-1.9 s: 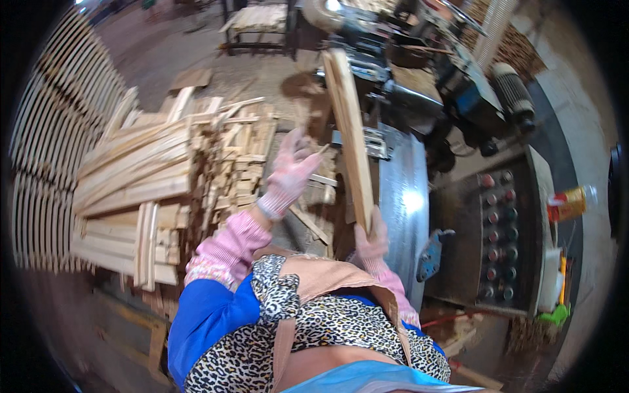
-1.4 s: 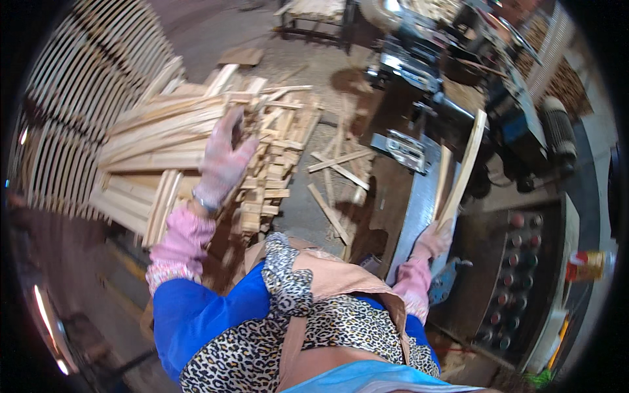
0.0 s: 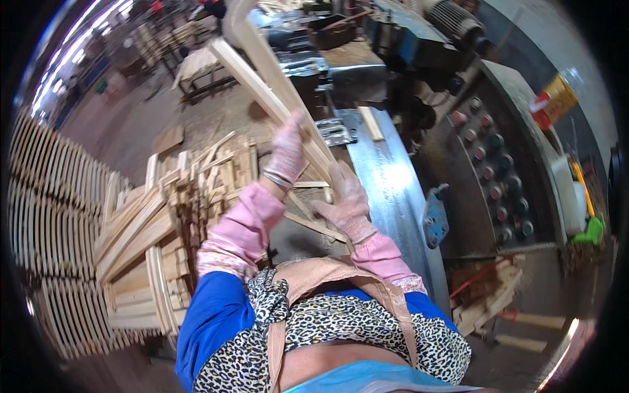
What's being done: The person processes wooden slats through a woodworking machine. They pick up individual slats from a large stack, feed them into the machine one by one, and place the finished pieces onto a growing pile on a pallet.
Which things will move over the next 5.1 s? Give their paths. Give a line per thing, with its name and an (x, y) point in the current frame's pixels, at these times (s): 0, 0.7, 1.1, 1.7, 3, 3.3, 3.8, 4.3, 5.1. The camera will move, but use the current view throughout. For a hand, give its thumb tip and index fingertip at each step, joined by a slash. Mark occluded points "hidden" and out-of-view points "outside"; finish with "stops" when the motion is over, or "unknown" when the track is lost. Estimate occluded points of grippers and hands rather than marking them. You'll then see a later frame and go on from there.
wooden slat: (270, 106) (390, 193) (380, 152) (380, 152) hidden hidden hidden hidden hidden
wooden slat: (283, 90) (405, 194) (417, 139) (398, 195) hidden hidden hidden hidden hidden
wooden slat: hidden hidden hidden (142, 242) (391, 170) (384, 132) (384, 132) hidden hidden
wooden slat: hidden hidden hidden hidden (276, 174) (257, 147) (389, 170) (384, 137) hidden
wooden slat: hidden hidden hidden hidden hidden hidden (135, 229) (133, 189) (383, 147)
left hand: (299, 112)/(304, 116) (393, 230)/(392, 236) (339, 203)/(335, 192) (130, 260)/(120, 235) (288, 176)/(289, 179) (269, 142)/(273, 143) (127, 227)/(124, 210) (152, 193)/(151, 189) (133, 247)/(128, 223)
right hand: (323, 199)/(338, 165) (402, 271)/(416, 260) (404, 206)/(416, 196) (411, 251)/(421, 241) (395, 199)/(396, 191) (317, 124)/(318, 116) (404, 218)/(409, 204) (322, 134)/(321, 127) (400, 192)/(399, 185)

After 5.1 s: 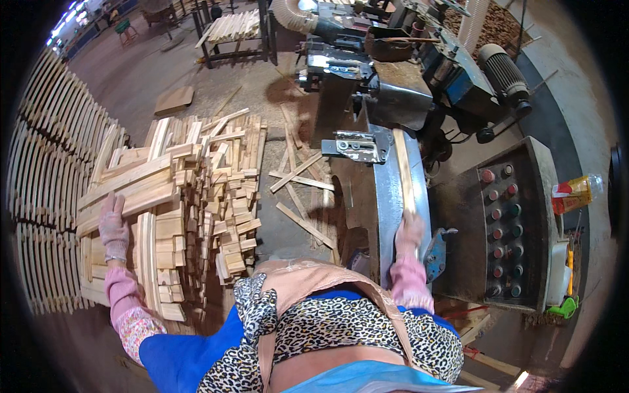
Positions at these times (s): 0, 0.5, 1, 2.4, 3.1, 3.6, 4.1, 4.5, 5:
wooden slat: (405, 175) (399, 163) hidden hidden hidden hidden hidden hidden hidden
wooden slat: (128, 208) (247, 139) (406, 181) hidden hidden hidden hidden hidden hidden
wooden slat: hidden (121, 197) (124, 196) (390, 172) hidden hidden hidden hidden hidden
wooden slat: hidden (122, 181) (122, 181) (170, 141) (403, 177) (409, 162) hidden hidden hidden
wooden slat: hidden hidden hidden (84, 206) (95, 190) (291, 117) (407, 192) (396, 173) (396, 173)
wooden slat: hidden hidden hidden hidden hidden (271, 110) (284, 178) (296, 151) (411, 209)
wooden slat: hidden hidden hidden hidden (152, 223) (152, 223) (152, 223) (152, 223) (155, 193)
wooden slat: hidden hidden hidden hidden (144, 224) (144, 224) (144, 224) (144, 224) (148, 193)
left hand: (120, 220)/(119, 193) (225, 163)/(244, 146) (120, 202)/(118, 178) (201, 132)/(202, 128) (100, 215)/(91, 205) (275, 154)/(278, 157) (289, 203)/(287, 199) (312, 197)/(300, 178) (155, 223)/(134, 206)
right hand: (405, 219)/(407, 212) (276, 186)/(273, 167) (405, 225)/(410, 216) (255, 167)/(255, 157) (408, 225)/(413, 217) (298, 161)/(308, 132) (403, 236)/(407, 226) (327, 160)/(323, 149) (406, 256)/(411, 247)

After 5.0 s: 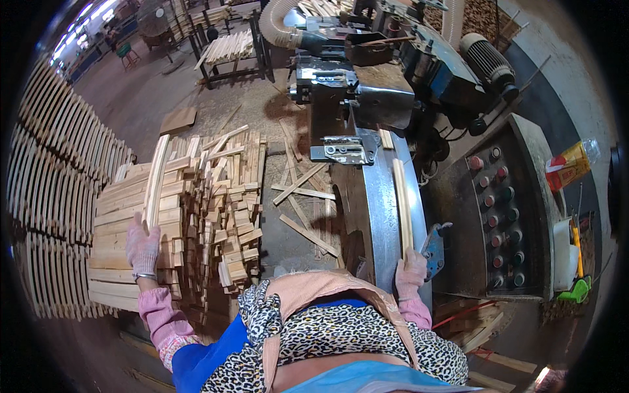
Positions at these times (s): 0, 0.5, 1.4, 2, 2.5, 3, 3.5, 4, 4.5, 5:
wooden slat: (404, 208) (393, 148) hidden hidden hidden hidden hidden hidden hidden hidden
wooden slat: (156, 201) (170, 139) (393, 169) (378, 168) hidden hidden hidden hidden hidden hidden
wooden slat: (149, 201) (161, 139) (283, 170) (302, 152) (401, 182) (390, 156) (391, 153) hidden hidden hidden
wooden slat: hidden hidden hidden hidden hidden (120, 266) (341, 170) (390, 175) (393, 153) hidden
wooden slat: hidden hidden hidden (123, 298) (133, 290) (109, 262) (354, 165) (408, 159) (397, 217) (392, 175)
left hand: (156, 228)/(138, 213) (171, 186)/(164, 169) (301, 192)/(300, 180) (207, 208)/(170, 194) (119, 284)/(126, 288) (102, 256)/(96, 252) (340, 197)/(335, 182) (274, 196)/(263, 182) (115, 244)/(101, 253) (114, 261)/(121, 262)
right hand: (403, 256)/(408, 246) (389, 168)/(388, 164) (399, 213)/(399, 212) (326, 198)/(324, 191) (409, 221)/(412, 212) (392, 185)/(387, 180) (364, 250)/(376, 234) (396, 223)/(408, 212) (393, 277)/(404, 265) (391, 223)/(397, 214)

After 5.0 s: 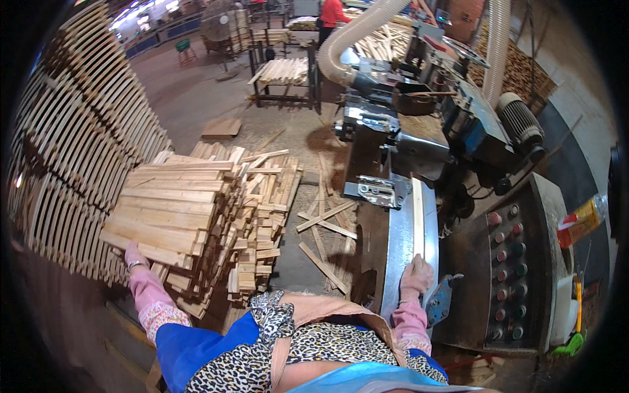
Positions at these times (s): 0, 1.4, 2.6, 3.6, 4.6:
wooden slat: (145, 250) (436, 182) (415, 210) hidden hidden
wooden slat: hidden hidden (241, 168) (426, 199) (419, 209)
wooden slat: hidden hidden hidden (165, 229) (228, 174)
left hand: (134, 236)/(140, 239) (300, 207)/(292, 191) (243, 161)/(240, 159) (220, 191)/(203, 180) (239, 177)/(224, 174)
right hand: (408, 267)/(415, 260) (420, 235)/(433, 230) (339, 233)/(348, 209) (413, 256)/(428, 247) (356, 221)/(366, 205)

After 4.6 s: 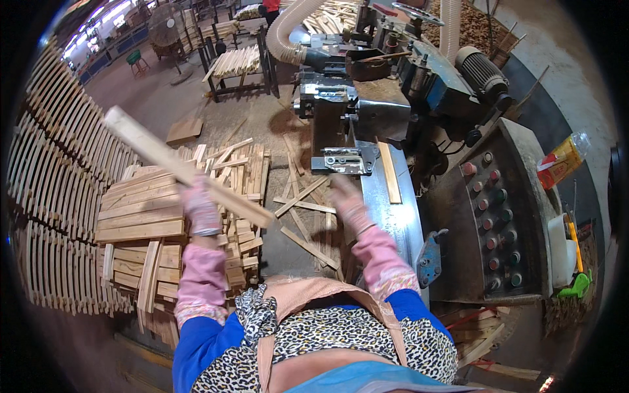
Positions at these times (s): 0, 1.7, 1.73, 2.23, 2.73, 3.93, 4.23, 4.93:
wooden slat: (189, 171) (388, 180) (391, 180) (383, 160) hidden hidden hidden hidden
wooden slat: hidden (131, 232) (143, 225) (306, 152) (390, 201) hidden hidden hidden
wooden slat: hidden hidden hidden hidden (404, 200) (397, 191) (398, 212) (382, 164)
wooden slat: hidden hidden hidden hidden (144, 218) (144, 218) (144, 222) (244, 129)
left hand: (202, 172)/(187, 173) (126, 245)/(120, 237) (130, 232)/(125, 225) (304, 179)/(301, 167) (250, 207)/(246, 201) (153, 195)/(134, 196) (130, 222)/(134, 230) (265, 157)/(252, 146)
right hand: (327, 194)/(334, 177) (394, 225)/(397, 219) (396, 221)/(399, 216) (335, 232)/(346, 209) (401, 247)/(412, 235) (397, 246)/(408, 233) (399, 272)/(409, 261) (303, 218)/(311, 191)

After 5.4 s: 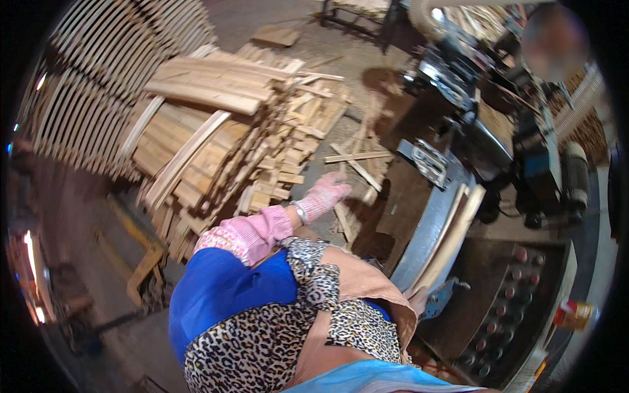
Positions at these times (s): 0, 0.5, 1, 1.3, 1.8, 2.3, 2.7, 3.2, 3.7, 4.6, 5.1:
wooden slat: (452, 244) (460, 214) (453, 210) (459, 196) hidden hidden hidden hidden hidden hidden hidden
wooden slat: hidden hidden (211, 97) (288, 74) (445, 221) (480, 179) (443, 236) hidden hidden hidden hidden
wooden slat: hidden hidden hidden hidden hidden (208, 91) (209, 91) (233, 71) (429, 153) (456, 217) (453, 210)
left hand: (350, 188)/(346, 176) (247, 79)/(211, 78) (202, 88)/(203, 93) (295, 90)/(290, 78) (369, 183)/(368, 168) (322, 93)/(295, 77) (204, 80)/(194, 94) (241, 69)/(235, 69) (391, 168)/(392, 158) (221, 65)/(200, 71) (213, 78)/(209, 81)
right hand: (412, 288)/(426, 286) (430, 259)/(443, 255) (435, 252)/(446, 249) (435, 209)/(445, 203) (411, 277)/(429, 270) (452, 228)/(465, 227) (418, 221)/(434, 212) (373, 147)/(384, 128) (399, 237)/(423, 226) (420, 265)/(437, 262) (431, 248)/(444, 245)

